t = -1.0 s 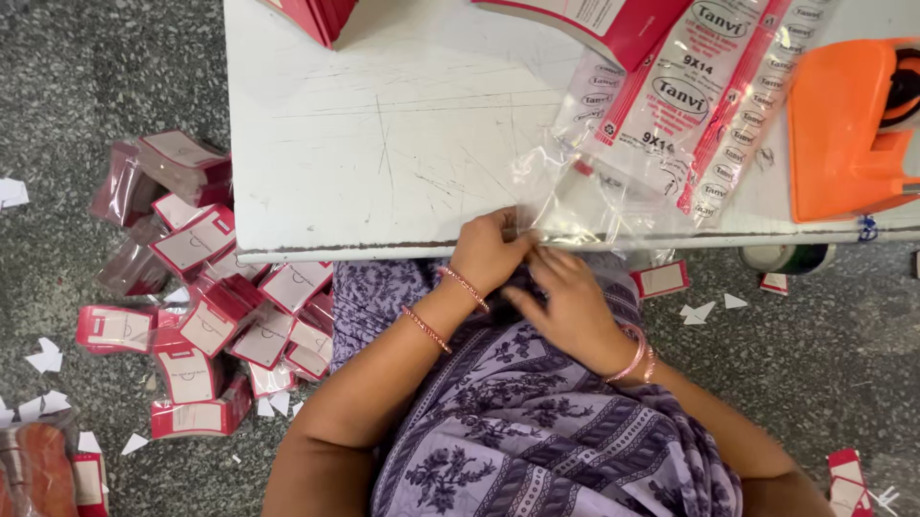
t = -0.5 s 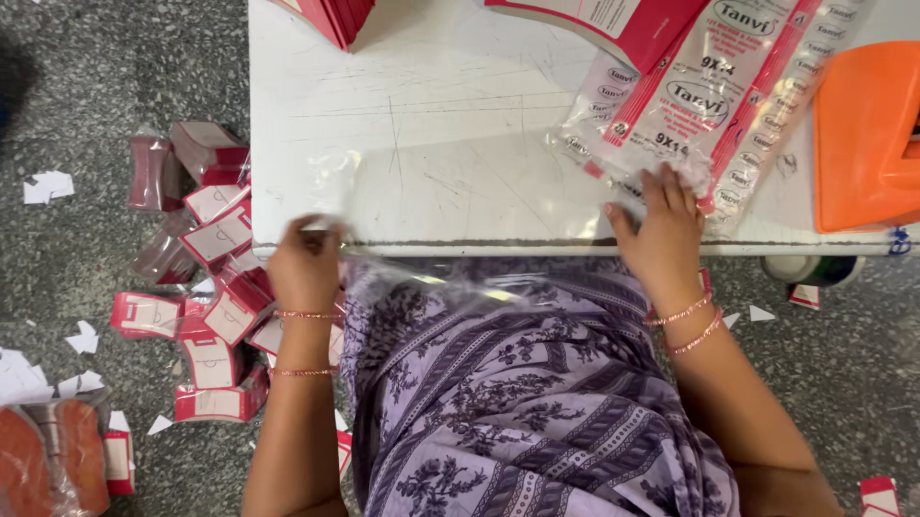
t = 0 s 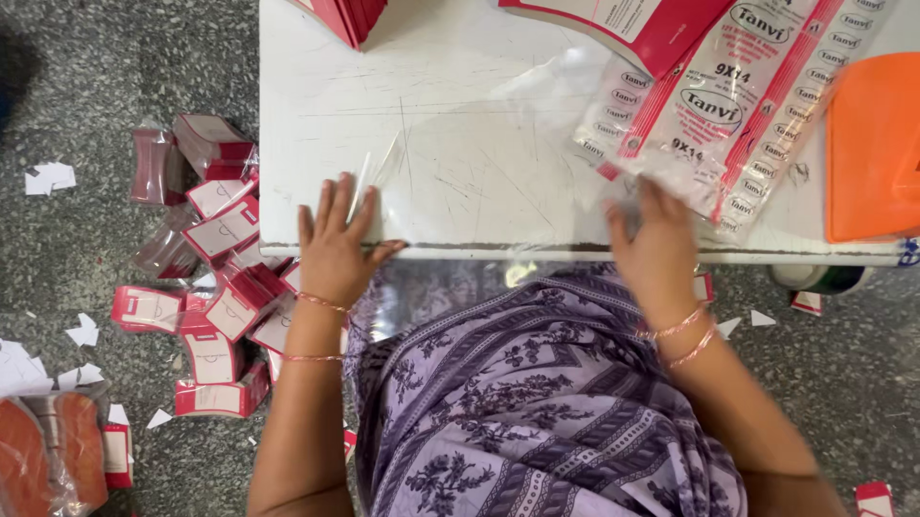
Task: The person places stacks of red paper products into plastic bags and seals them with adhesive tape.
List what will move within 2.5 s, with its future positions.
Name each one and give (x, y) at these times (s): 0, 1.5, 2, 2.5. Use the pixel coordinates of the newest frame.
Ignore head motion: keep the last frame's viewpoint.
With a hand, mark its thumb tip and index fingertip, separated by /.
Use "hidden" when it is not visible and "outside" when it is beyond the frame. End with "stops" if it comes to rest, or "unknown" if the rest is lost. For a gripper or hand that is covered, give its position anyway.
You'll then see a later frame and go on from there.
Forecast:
clear plastic bag: (482, 201) (432, 246) (413, 247) (416, 228)
stack of red and white paper cards: (345, 17) outside (377, 51) (601, 104)
left hand: (408, 243)/(374, 185) (416, 228)/(424, 195) (409, 216)/(409, 173) (426, 141)/(443, 121)
right hand: (616, 203)/(651, 172) outside (380, 77)/outside (602, 185)/(624, 154)

